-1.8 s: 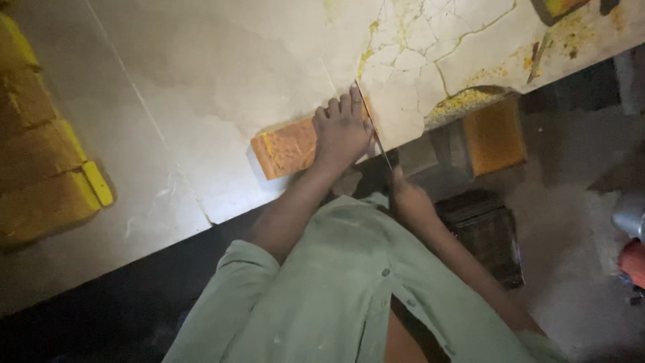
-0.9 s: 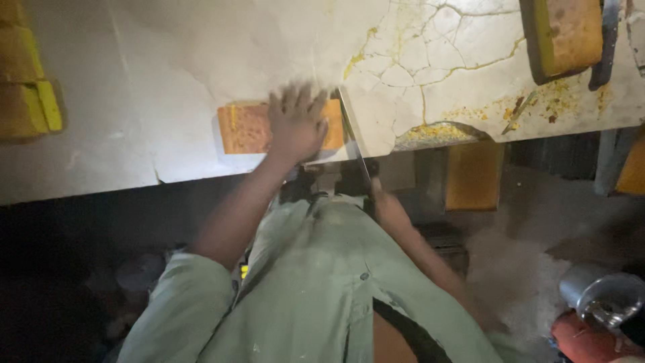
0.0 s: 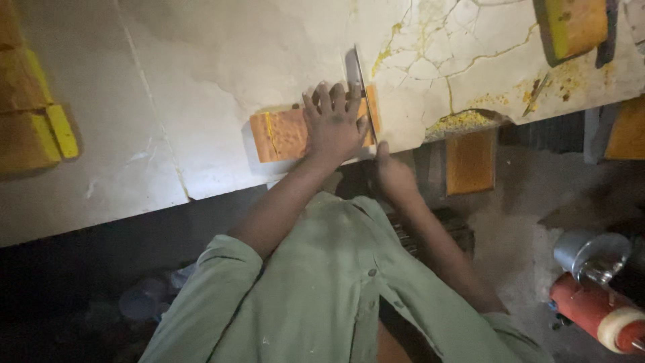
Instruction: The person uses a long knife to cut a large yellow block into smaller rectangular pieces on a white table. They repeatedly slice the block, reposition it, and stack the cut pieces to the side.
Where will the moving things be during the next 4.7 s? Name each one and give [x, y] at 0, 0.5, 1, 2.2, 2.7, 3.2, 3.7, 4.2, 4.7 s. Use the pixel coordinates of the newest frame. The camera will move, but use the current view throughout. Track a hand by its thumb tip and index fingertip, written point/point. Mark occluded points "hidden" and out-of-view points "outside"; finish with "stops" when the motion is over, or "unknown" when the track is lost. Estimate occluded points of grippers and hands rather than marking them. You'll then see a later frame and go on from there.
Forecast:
long slicing knife: [367, 104] [383, 162] [356, 86] [354, 101] [370, 154] [345, 104] [343, 91] [351, 138] [350, 141]
left hand: [364, 118]/[354, 84] [361, 120]/[352, 84] [356, 117]/[346, 81] [350, 118]/[339, 84] [348, 122]/[336, 86] [344, 120]/[331, 86] [341, 117]/[327, 84] [341, 123]/[327, 90] [334, 123]/[323, 90]
right hand: [375, 172]/[384, 147] [387, 218]/[398, 200] [365, 161]/[375, 132] [368, 174]/[375, 143] [374, 206]/[385, 201] [350, 178]/[365, 160] [357, 165]/[364, 134] [363, 203]/[369, 180] [362, 208]/[371, 178]

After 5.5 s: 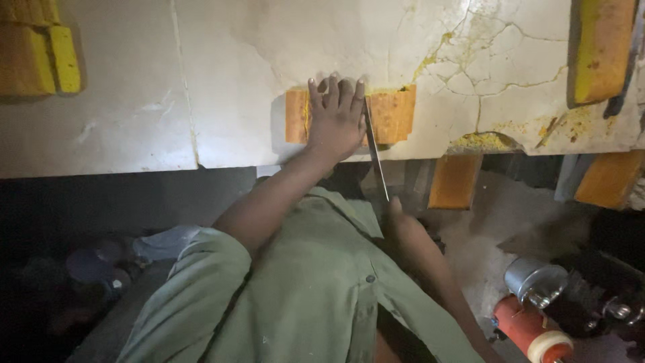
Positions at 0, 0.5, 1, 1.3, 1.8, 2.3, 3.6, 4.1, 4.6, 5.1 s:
long slicing knife: [377, 159] [362, 77] [361, 100] [358, 105] [356, 86] [354, 129] [355, 151] [338, 82] [339, 133] [334, 98]
left hand: [362, 119]/[358, 82] [357, 113]/[352, 77] [355, 117]/[351, 81] [350, 119]/[345, 81] [349, 114]/[345, 77] [347, 120]/[340, 81] [339, 118]/[332, 78] [329, 107]/[324, 70] [330, 113]/[321, 75] [328, 113]/[321, 76]
right hand: [370, 231]/[387, 192] [353, 157]/[366, 130] [362, 174]/[371, 148] [354, 188]/[372, 159] [352, 163]/[366, 133] [354, 200]/[367, 173] [346, 205]/[359, 182] [331, 155]/[343, 122] [342, 210]/[352, 178] [330, 183]/[344, 153]

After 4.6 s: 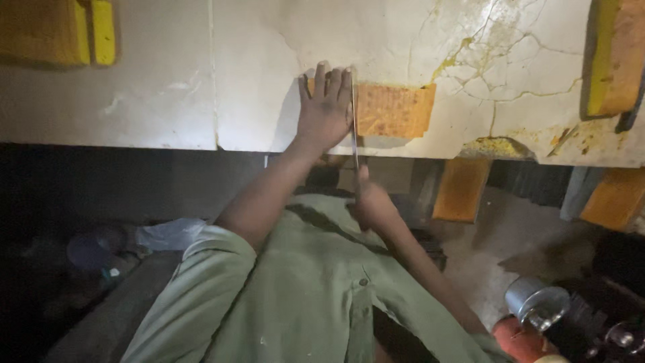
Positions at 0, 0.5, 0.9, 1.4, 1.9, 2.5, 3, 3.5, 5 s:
long slicing knife: [356, 129] [355, 95] [352, 111] [356, 145] [347, 75] [344, 102] [344, 141] [335, 83] [328, 102]
left hand: [349, 108]/[345, 70] [347, 109]/[344, 72] [349, 113]/[342, 74] [345, 111]/[340, 74] [338, 109]/[334, 69] [337, 109]/[333, 72] [331, 109]/[329, 69] [326, 105]/[324, 66] [320, 107]/[318, 69]
right hand: [354, 205]/[366, 175] [344, 178]/[360, 149] [343, 170]/[356, 165] [345, 199]/[359, 181] [339, 154]/[351, 121] [340, 174]/[355, 142] [343, 192]/[353, 178] [330, 163]/[347, 131] [323, 177]/[337, 150]

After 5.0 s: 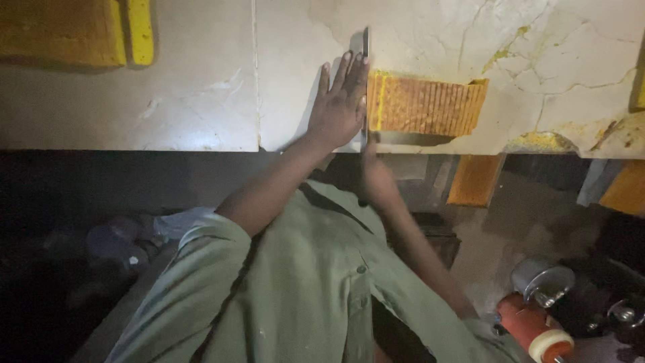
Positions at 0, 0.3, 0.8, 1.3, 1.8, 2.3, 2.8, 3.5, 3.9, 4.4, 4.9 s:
long slicing knife: [367, 93] [372, 61] [363, 109] [358, 87] [461, 127] [500, 74] [454, 27] outside [368, 44] [496, 139] [515, 168]
golden-crusted yellow loaf: [415, 104] [417, 104] [419, 107] [421, 103] [421, 103] [421, 103] [394, 89] outside outside hidden hidden
small yellow loaf end slice: hidden hidden hidden [349, 96] [319, 77] outside outside stops
left hand: [363, 100]/[363, 59] [354, 97]/[350, 59] [355, 100]/[358, 62] [349, 97]/[341, 60] [337, 106]/[340, 67] [412, 1]/outside [356, 129]/[340, 84] outside [324, 59]/[312, 17] [441, 145]/[443, 109] [559, 114]/[583, 81]
right hand: [361, 172]/[374, 143] [353, 146]/[372, 123] [351, 181]/[367, 163] [342, 165]/[361, 146] [414, 190]/[442, 169] [479, 139]/[489, 131] [448, 103]/[451, 91] outside [393, 111]/[396, 100] [485, 193]/[494, 181] [511, 213]/[520, 204]

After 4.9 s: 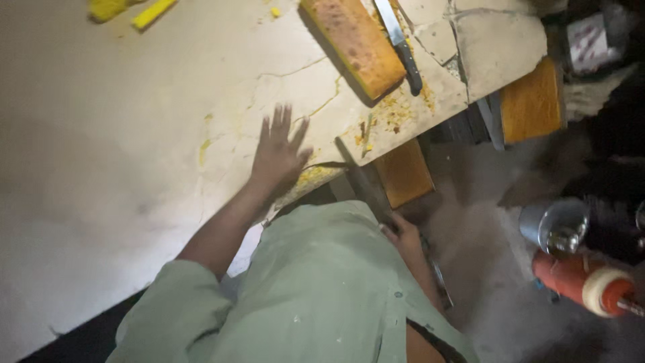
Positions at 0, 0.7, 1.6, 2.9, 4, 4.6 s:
long slicing knife: [363, 184] [420, 180] [358, 164] [210, 172] [261, 187] [211, 178]
golden-crusted yellow loaf: [355, 42] [341, 50] [155, 174] [154, 234] [166, 225] [157, 232]
left hand: [310, 150]/[304, 116] [390, 72]/[389, 62] [171, 211]/[121, 225] [210, 205]/[187, 179] [247, 233]/[247, 224] [203, 203]/[185, 177]
right hand: [382, 228]/[390, 212] [426, 222]/[436, 221] [383, 205]/[384, 193] [235, 236]/[246, 210] [286, 253]/[289, 228] [244, 236]/[249, 208]

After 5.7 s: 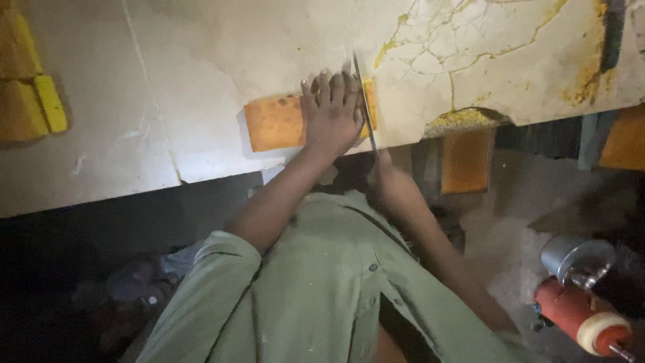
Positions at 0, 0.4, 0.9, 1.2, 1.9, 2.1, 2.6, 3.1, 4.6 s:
long slicing knife: [367, 109] [364, 109] [357, 71] [374, 145] [364, 133] [358, 120] [361, 134] [338, 65] [344, 121]
left hand: [358, 112]/[351, 77] [358, 114]/[350, 79] [355, 107]/[347, 71] [354, 113]/[347, 75] [351, 111]/[342, 75] [350, 112]/[340, 76] [345, 111]/[335, 76] [339, 108]/[330, 72] [332, 114]/[318, 80]
right hand: [374, 166]/[378, 166] [376, 187]/[382, 166] [364, 149]/[376, 116] [379, 217]/[391, 175] [370, 214]/[380, 169] [373, 196]/[378, 161] [369, 203]/[379, 167] [349, 146]/[357, 115] [351, 195]/[361, 161]

